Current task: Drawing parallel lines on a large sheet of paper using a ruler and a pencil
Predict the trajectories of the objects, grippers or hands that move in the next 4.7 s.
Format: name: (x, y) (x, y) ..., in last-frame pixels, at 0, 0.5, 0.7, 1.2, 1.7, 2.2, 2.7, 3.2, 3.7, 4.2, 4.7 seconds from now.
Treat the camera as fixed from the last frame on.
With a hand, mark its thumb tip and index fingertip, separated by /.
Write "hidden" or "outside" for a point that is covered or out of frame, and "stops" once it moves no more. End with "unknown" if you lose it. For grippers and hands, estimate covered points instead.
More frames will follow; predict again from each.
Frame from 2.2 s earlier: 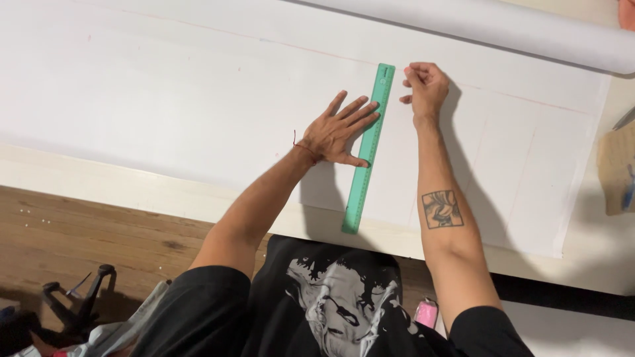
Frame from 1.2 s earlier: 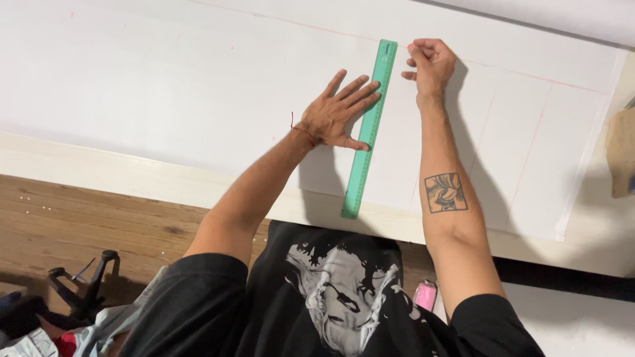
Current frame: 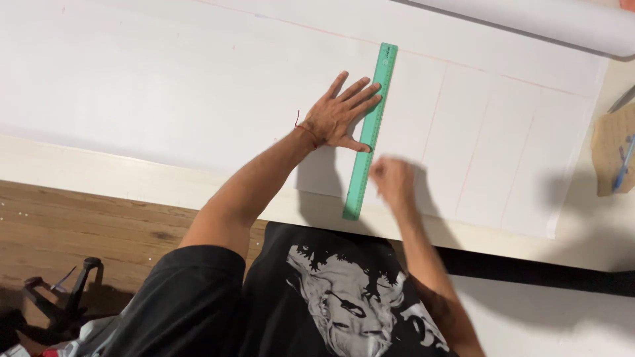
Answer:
green plastic ruler: (370, 132) (355, 133) (323, 123) (325, 126) (323, 127) (322, 125) (321, 132) (323, 124) (324, 119) (320, 122) (321, 126)
small pink marking chalk: (372, 169) (424, 205) (440, 215) (440, 208) (436, 209) (431, 207) (417, 191) (423, 256) (307, 201) (369, 142) (356, 39)
left hand: (371, 153)/(382, 96) (355, 151)/(366, 92) (324, 142)/(332, 82) (325, 144)/(334, 83) (323, 143)/(332, 83) (323, 144)/(332, 83) (323, 144)/(330, 84) (325, 138)/(333, 79) (324, 143)/(334, 85) (322, 144)/(332, 85) (322, 149)/(333, 90)
right hand: (371, 171)/(372, 174) (423, 206)/(427, 199) (440, 216)/(442, 213) (444, 211)/(447, 208) (435, 212)/(440, 208) (431, 210)/(434, 206) (417, 194)/(420, 189) (416, 247)/(412, 236) (305, 202)/(303, 199) (367, 143)/(371, 140) (357, 42)/(357, 37)

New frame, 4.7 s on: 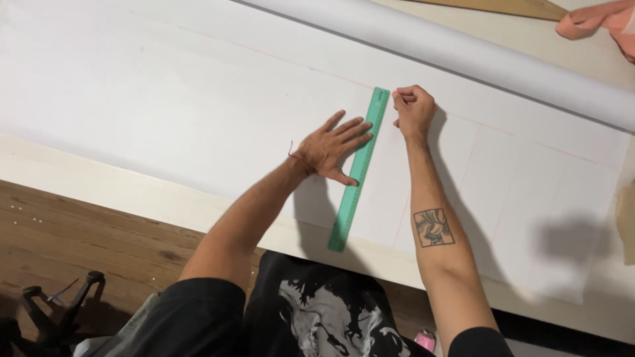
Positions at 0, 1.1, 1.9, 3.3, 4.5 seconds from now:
green plastic ruler: (359, 169) (360, 166) (337, 163) stops
small pink marking chalk: (395, 93) (356, 235) hidden hidden hidden
left hand: (357, 190)/(372, 136) (357, 186)/(373, 133) (337, 215)/(339, 211) (444, 236)/(440, 238) (466, 231)/(455, 179)
right hand: (395, 95)/(396, 91) (355, 239)/(356, 234) (396, 254)/(391, 242) (434, 273)/(422, 264) (405, 295)/(397, 292)

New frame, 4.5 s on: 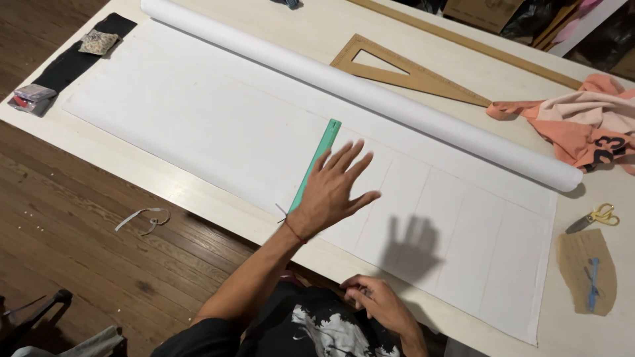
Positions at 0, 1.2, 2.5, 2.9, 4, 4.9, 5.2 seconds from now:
left hand: (382, 198)/(374, 157) outside/(25, 81) outside outside (53, 207)/(60, 196) (379, 112)/(386, 119) (383, 135)/(376, 144)
right hand: (348, 290)/(342, 290) (615, 275)/(611, 273) unknown

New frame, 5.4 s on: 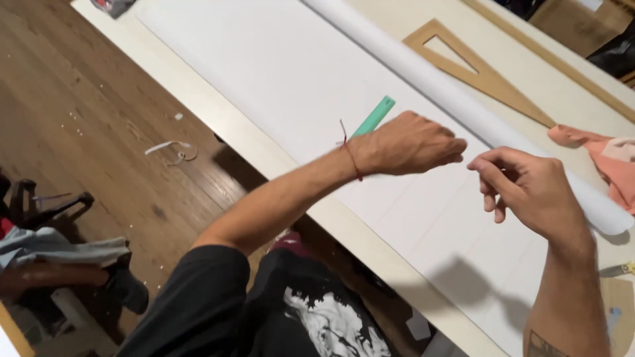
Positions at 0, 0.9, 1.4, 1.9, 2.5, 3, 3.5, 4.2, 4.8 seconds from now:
green plastic ruler: (359, 133) (359, 133) (359, 133) (359, 133) (359, 133) (359, 133) (359, 133) (359, 133) (336, 115)
left hand: (459, 157)/(441, 153) (416, 125)/(406, 136) (440, 150)/(423, 157) (431, 143)/(412, 153) (431, 155)/(417, 166) (442, 146)/(435, 157) (471, 149)/(463, 163) (261, 88)/(275, 75) (316, 164)/(338, 138)
right hand: (476, 168)/(474, 180) (555, 249)/(540, 256) (521, 190)/(517, 199) (437, 147)/(437, 159) (435, 155)/(437, 170) (477, 146)/(469, 150) (607, 246)/(597, 253) (624, 269)/(623, 263) (342, 250)/(340, 247)

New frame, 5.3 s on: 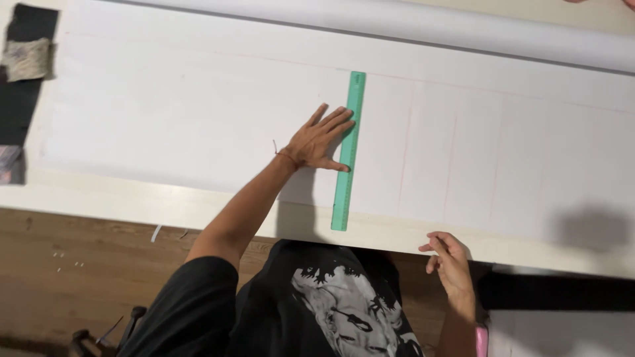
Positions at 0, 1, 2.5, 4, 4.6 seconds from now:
small pink marking chalk: hidden hidden hidden (432, 196) (382, 76)
right hand: (431, 238)/(427, 236) (432, 240)/(429, 238) (431, 240)/(428, 237) (439, 191)/(440, 193) (381, 77)/(384, 71)

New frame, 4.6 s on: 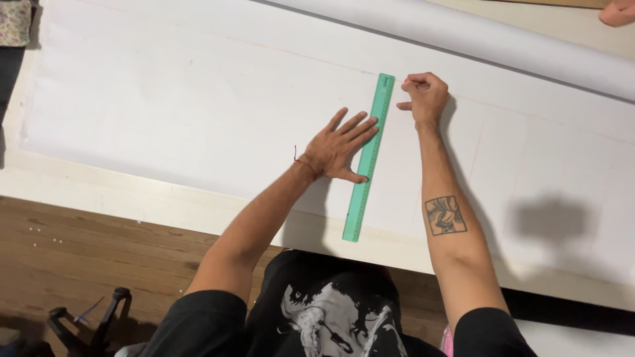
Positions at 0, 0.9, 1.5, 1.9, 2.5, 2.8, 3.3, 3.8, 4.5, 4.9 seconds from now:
green plastic ruler: (369, 158) (371, 154) (371, 152) (372, 154) (369, 156) (368, 156) (369, 158) (353, 152) (333, 152) (333, 152)
small pink marking chalk: (407, 81) (437, 68) (482, 83) (485, 92) (400, 79) (396, 74) (373, 191) (432, 227) hidden hidden
left hand: (369, 182)/(378, 127) (371, 181)/(380, 126) (369, 182)/(380, 125) (369, 182)/(381, 126) (370, 182)/(379, 126) (368, 180)/(377, 126) (368, 180)/(379, 126) (351, 175)/(361, 119) (339, 169)/(333, 139) (306, 167)/(299, 143)
right hand: (405, 82)/(409, 75) (436, 68)/(440, 65) (481, 83)/(486, 82) (483, 91)/(488, 89) (401, 78)/(398, 76) (397, 72)/(397, 69) (370, 190)/(376, 194) (427, 233)/(432, 223) (470, 219)/(468, 214) (479, 224)/(484, 219)

